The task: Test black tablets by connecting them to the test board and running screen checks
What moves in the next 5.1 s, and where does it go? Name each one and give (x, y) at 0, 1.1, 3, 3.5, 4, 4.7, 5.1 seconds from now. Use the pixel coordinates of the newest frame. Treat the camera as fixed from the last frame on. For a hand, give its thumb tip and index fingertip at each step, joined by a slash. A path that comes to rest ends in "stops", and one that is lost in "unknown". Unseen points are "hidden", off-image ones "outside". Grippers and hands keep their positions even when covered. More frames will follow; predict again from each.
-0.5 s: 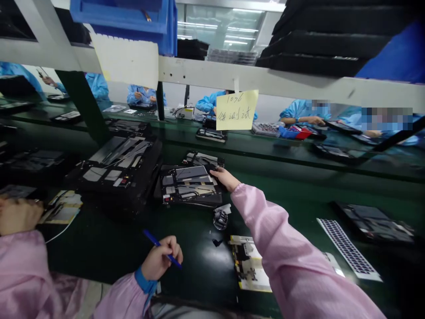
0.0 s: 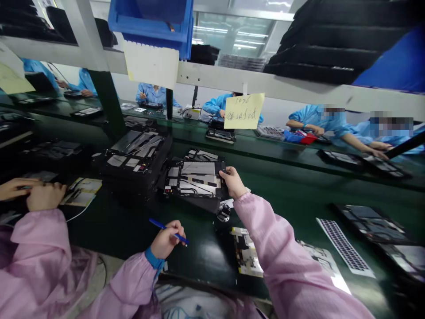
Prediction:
black touchscreen tablet with ribbon cables: (195, 179) (186, 253) (191, 277) (196, 276) (194, 271) (190, 251) (200, 247)
blue pen: (168, 231) (133, 274) hidden hidden hidden (145, 256) (176, 237)
black foam tray: (195, 199) (185, 287) (202, 234) (202, 234) (202, 234) hidden hidden
left hand: (181, 230)/(178, 234) (151, 251)/(141, 251) unknown
right hand: (217, 170)/(224, 170) (201, 253)/(218, 224) (245, 238)/(219, 259) (246, 241)/(225, 247) (246, 276)/(233, 258) (229, 260)/(229, 241) (252, 241)/(245, 236)

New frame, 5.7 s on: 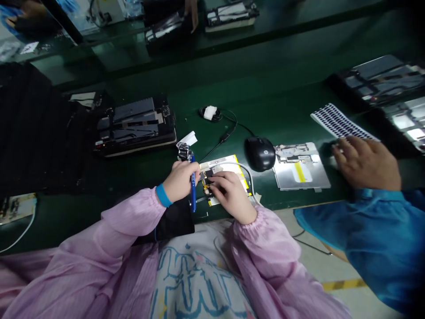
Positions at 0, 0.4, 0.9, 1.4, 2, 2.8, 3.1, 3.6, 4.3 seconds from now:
black touchscreen tablet with ribbon cables: (166, 215) (166, 215) (166, 215) (166, 215) (166, 215) (166, 215) (166, 215) (166, 215) (147, 215)
blue pen: (193, 183) (193, 189) (194, 188) (195, 190) (197, 184) (197, 196) (198, 196) (197, 194) (99, 216)
left hand: (198, 178)/(195, 180) (195, 183)/(196, 184) (196, 183)/(196, 184) (196, 181)/(197, 185) (204, 179)/(200, 180) (199, 186)/(200, 191) (197, 187)/(200, 191) (200, 188)/(197, 189) (108, 200)/(97, 206)
right hand: (211, 186)/(207, 180) (204, 197)/(206, 183) (205, 197)/(207, 184) (205, 197)/(204, 185) (218, 195)/(212, 188) (218, 195)/(211, 187) (216, 196)/(208, 187) (211, 196)/(208, 187) (209, 181)/(212, 168)

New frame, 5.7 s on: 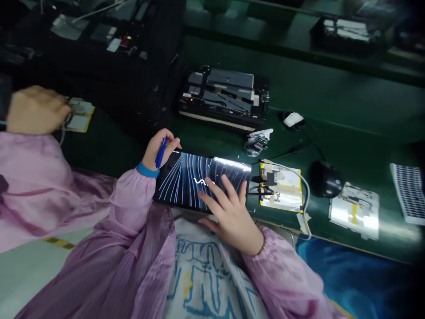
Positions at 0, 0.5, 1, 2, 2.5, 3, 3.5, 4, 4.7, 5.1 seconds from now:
blue pen: (161, 152) (159, 157) (152, 152) (152, 152) (161, 156) (164, 153) (162, 149) (160, 149) (153, 148) (153, 147)
clear protective screen film: hidden hidden hidden (283, 194) (235, 205) (215, 209) (288, 179) (276, 178) (204, 183) hidden
left hand: (180, 139)/(172, 144) (178, 141)/(172, 147) (161, 140)/(161, 139) (163, 137)/(163, 136) (180, 147)/(170, 142) (181, 153)/(174, 141) (178, 147)/(174, 140) (174, 145)/(173, 140) (155, 137)/(168, 139) (157, 136)/(169, 138)
right hand: (201, 214)/(200, 192) (193, 212)/(178, 199) (176, 151)/(175, 145) (329, 193)/(328, 196) (254, 231)/(253, 227) (192, 277)/(178, 247) (362, 137)/(333, 139) (346, 121)/(311, 129) (193, 200)/(188, 184) (246, 203)/(242, 190)

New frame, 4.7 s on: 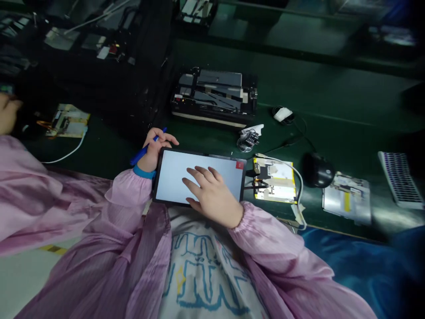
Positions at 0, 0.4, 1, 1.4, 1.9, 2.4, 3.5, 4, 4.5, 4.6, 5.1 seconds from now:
blue pen: (147, 148) (147, 148) (147, 145) (148, 144) (149, 146) (149, 147) (152, 145) (159, 140) (163, 137) stops
left hand: (148, 137)/(162, 139) (149, 136)/(162, 138) (151, 134)/(163, 137) (151, 134)/(162, 135) (153, 136)/(163, 137) (155, 138)/(164, 139) (161, 137)/(163, 137) (171, 134)/(166, 129) (173, 132)/(166, 127) stops
right hand: (189, 196)/(183, 182) (240, 196)/(235, 184) (239, 203)/(242, 173) (242, 205)/(241, 173) (244, 206)/(240, 175) (242, 207)/(243, 176) (263, 154)/(261, 147) (258, 178)/(259, 179) (257, 182)/(253, 180) stops

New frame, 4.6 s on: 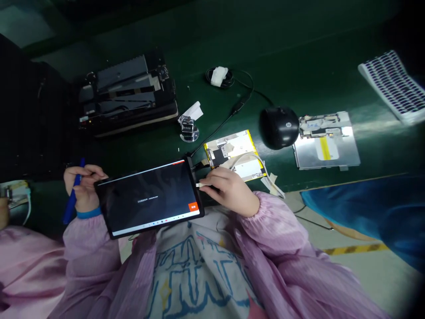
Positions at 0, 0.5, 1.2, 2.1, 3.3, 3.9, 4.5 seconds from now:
black touchscreen tablet with ribbon cables: (149, 198) (149, 198) (150, 198) (147, 199) hidden (142, 207) (143, 206)
white USB cable: (248, 155) (248, 156) (248, 156) (248, 158) (238, 164) (241, 161) (244, 159)
right hand: (201, 187)/(198, 185) (200, 186)/(198, 185) (199, 188)/(197, 187) (193, 186)/(195, 187) (195, 196)/(192, 194) (194, 197)/(191, 194) (201, 169)/(192, 161)

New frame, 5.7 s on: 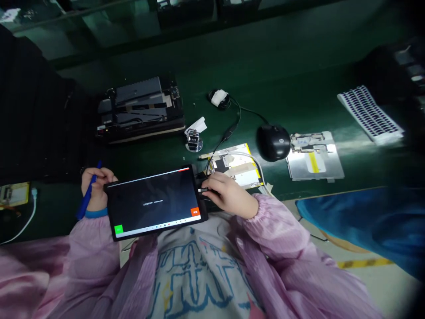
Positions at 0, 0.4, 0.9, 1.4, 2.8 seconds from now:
black touchscreen tablet with ribbon cables: (154, 203) (154, 202) (154, 203) (153, 208) (146, 217)
blue pen: (88, 192) (89, 192) (89, 192) (90, 196) (91, 203)
black mouse cable with USB adapter: (228, 134) (229, 134) (226, 135) (218, 142) (191, 164)
left hand: (93, 185)/(101, 175) (96, 183)/(102, 176) (94, 186)/(102, 176) (96, 188)/(103, 181) (98, 192)/(105, 187)
right hand: (204, 191)/(201, 190) (203, 192)/(201, 191) (201, 193)/(199, 192) (199, 198)/(198, 196) (154, 248)/(143, 232)

